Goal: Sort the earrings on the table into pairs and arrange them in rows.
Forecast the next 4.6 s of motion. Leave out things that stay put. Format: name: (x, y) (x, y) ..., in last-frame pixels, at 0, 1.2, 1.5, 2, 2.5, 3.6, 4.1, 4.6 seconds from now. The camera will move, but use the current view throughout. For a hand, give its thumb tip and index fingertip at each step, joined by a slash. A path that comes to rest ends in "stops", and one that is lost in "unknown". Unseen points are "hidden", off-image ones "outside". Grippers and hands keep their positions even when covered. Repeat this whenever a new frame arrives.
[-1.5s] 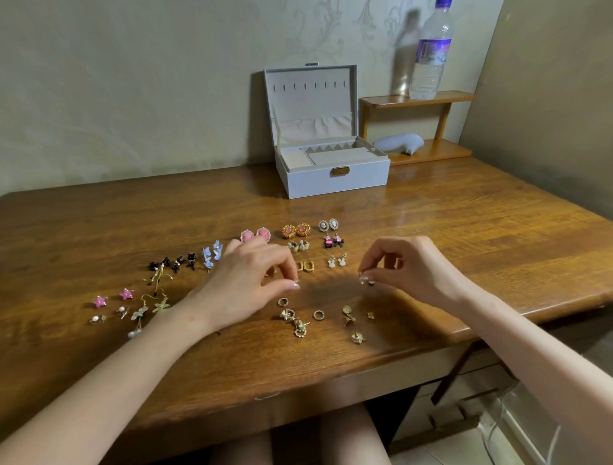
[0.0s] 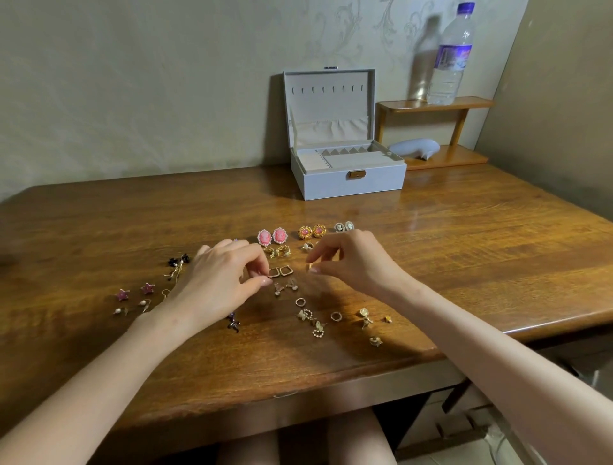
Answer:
small round hoop earring: (300, 302) (316, 289) stops
small round hoop earring: (336, 315) (330, 288) (326, 286) hidden hidden (327, 286) stops
pearl wreath earring with bow: (305, 314) (305, 314) (305, 314) (301, 313) (298, 313) (334, 266) (328, 266) (308, 262)
pearl wreath earring with bow: (318, 330) (318, 330) (318, 330) (315, 329) (319, 312) (361, 267) (351, 266) (307, 250)
left hand: (273, 274)/(269, 270) (309, 292)/(310, 281) (309, 283)/(312, 275) (314, 317)/(303, 313) (303, 311)/(308, 297) (335, 260)/(343, 262) (331, 260)/(332, 246) (307, 264)/(310, 266)
right hand: (310, 268)/(306, 260) (329, 289)/(328, 282) (324, 287)/(324, 279) (312, 330)/(312, 318) (321, 313)/(325, 303) (366, 273)/(361, 267) (354, 267)/(350, 261) (315, 253)/(310, 242)

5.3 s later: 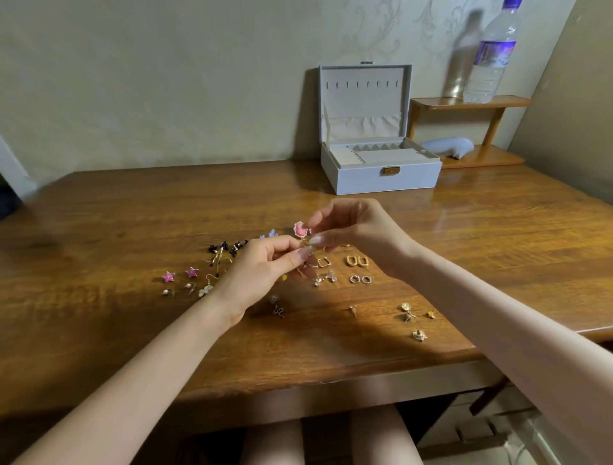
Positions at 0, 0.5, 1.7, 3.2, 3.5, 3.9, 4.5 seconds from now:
pearl wreath earring with bow: (308, 253) (273, 260) (137, 303) (161, 312) stops
pearl wreath earring with bow: (307, 243) (273, 252) (177, 294) (181, 309) stops
left hand: (309, 250)/(319, 258) (274, 256)/(285, 256) (141, 308)/(146, 291) (143, 290)/(152, 286) (176, 300)/(177, 286) (313, 315)/(312, 296) (363, 302)/(361, 300)
right hand: (312, 243)/(309, 230) (272, 252)/(271, 247) (176, 290)/(173, 284) (175, 287)/(171, 284) (219, 275)/(216, 272) (354, 288)/(350, 284) (423, 301)/(415, 298)

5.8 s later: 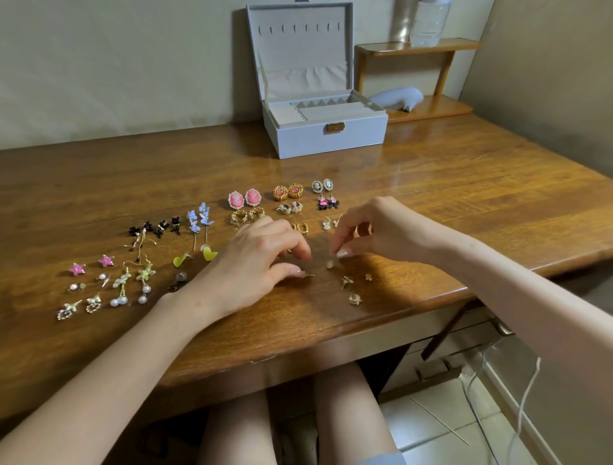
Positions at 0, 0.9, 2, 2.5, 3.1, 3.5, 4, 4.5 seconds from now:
round gold stud earring: (330, 264) (374, 243) (385, 248) (366, 250) (363, 249) (357, 250) (343, 240) (342, 241)
round gold stud earring: (355, 239) (355, 239) (358, 231) (351, 237) (342, 245) (336, 242) (328, 241) (334, 238)
left hand: (306, 270)/(310, 261) (350, 279)/(351, 269) (365, 228)/(364, 225) (366, 259)/(354, 243) (351, 244)/(344, 234) (342, 241)/(337, 229) (331, 237)/(334, 227) (344, 237)/(334, 230)
right hand: (336, 256)/(331, 253) (373, 245)/(377, 238) (382, 245)/(387, 244) (364, 249)/(363, 248) (361, 246)/(361, 245) (359, 255)/(355, 248) (340, 241)/(342, 234) (344, 243)/(342, 235)

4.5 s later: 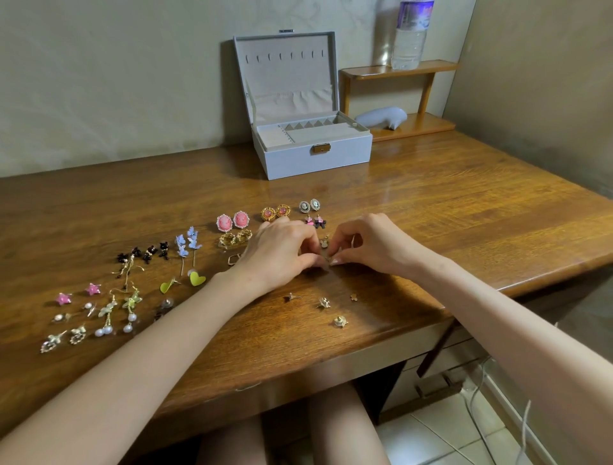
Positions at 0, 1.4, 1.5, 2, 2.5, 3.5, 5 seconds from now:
gold flower earring: (324, 303) (291, 315) (279, 314) (244, 299) (249, 298) (242, 300) hidden
gold flower earring: (340, 321) (331, 313) (326, 299) (287, 271) (262, 287) (257, 293) hidden
tiny butterfly stud earring: (353, 297) (353, 297) (353, 297) (353, 297) (353, 297) hidden (342, 302)
left hand: (330, 257)/(320, 251) (295, 315)/(294, 314) (282, 314)/(281, 313) (243, 294)/(243, 290) (256, 295)/(244, 281) (248, 299)/(244, 285) (303, 297)/(299, 288)
right hand: (331, 263)/(329, 255) (328, 316)/(330, 313) (325, 302)/(328, 297) (295, 276)/(295, 275) (258, 289)/(256, 281) (252, 294)/(250, 285) (337, 310)/(346, 291)

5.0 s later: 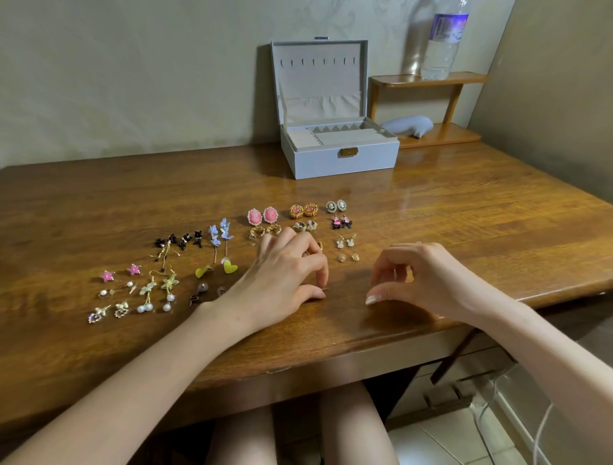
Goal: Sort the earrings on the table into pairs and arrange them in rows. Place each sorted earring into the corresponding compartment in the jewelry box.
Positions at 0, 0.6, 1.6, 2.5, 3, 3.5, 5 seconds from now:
tiny butterfly stud earring: (323, 290) (322, 287) (312, 285) stops
tiny butterfly stud earring: (369, 298) (363, 290) (344, 289) (320, 282) stops
left hand: (331, 291)/(327, 282) (308, 261)/(303, 259) (314, 265)/(315, 265) (314, 277)/(310, 269) (266, 237)/(262, 227) (276, 190)/(272, 178) (253, 182)/(245, 171)
right hand: (369, 303)/(374, 288) (364, 295)/(362, 279) (340, 281)/(342, 275) (323, 281)/(321, 273) (320, 246)/(321, 245) (300, 186)/(298, 180) (294, 167)/(294, 163)

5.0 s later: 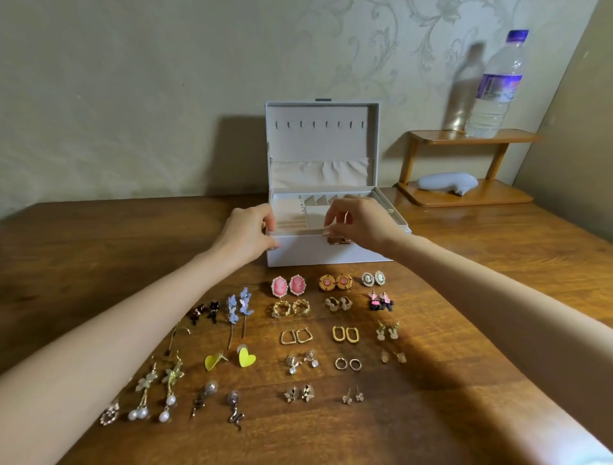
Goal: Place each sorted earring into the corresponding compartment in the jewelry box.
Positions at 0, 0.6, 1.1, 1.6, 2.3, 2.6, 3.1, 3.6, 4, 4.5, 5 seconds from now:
pink rose earring: (280, 287) (280, 287) (281, 286) (289, 189) (301, 201) stops
pink rose earring: (297, 285) (297, 285) (294, 284) (310, 201) (313, 200) (303, 208) (304, 206) stops
round gold earring with pink center: (328, 283) (328, 283) (328, 283) (328, 283) (328, 283) (328, 283) (328, 283) (327, 281) (331, 283) (308, 271) (295, 292)
round gold earring with pink center: (344, 282) (344, 282) (344, 282) (344, 282) (344, 282) (344, 282) (344, 282) (343, 281) (343, 281) (325, 200) (338, 222)
left hand: (282, 243)/(274, 231) (272, 249)/(264, 232) (285, 275)/(286, 262) (293, 189)/(296, 186) (296, 197)/(311, 198) (292, 185)/(304, 184) (314, 214)/(306, 208) (334, 283)/(335, 264) (335, 283)/(331, 269) (317, 215)/(316, 214) (311, 274)/(303, 266)
right hand: (327, 229)/(327, 225) (322, 233)/(318, 228) (287, 280)/(284, 272) (311, 201)/(314, 196) (315, 204)/(319, 199) (305, 211)/(310, 206) (311, 205)/(316, 201) (339, 275)/(327, 264) (342, 288)/(346, 271) (324, 207)/(325, 201) (336, 229)/(332, 219)

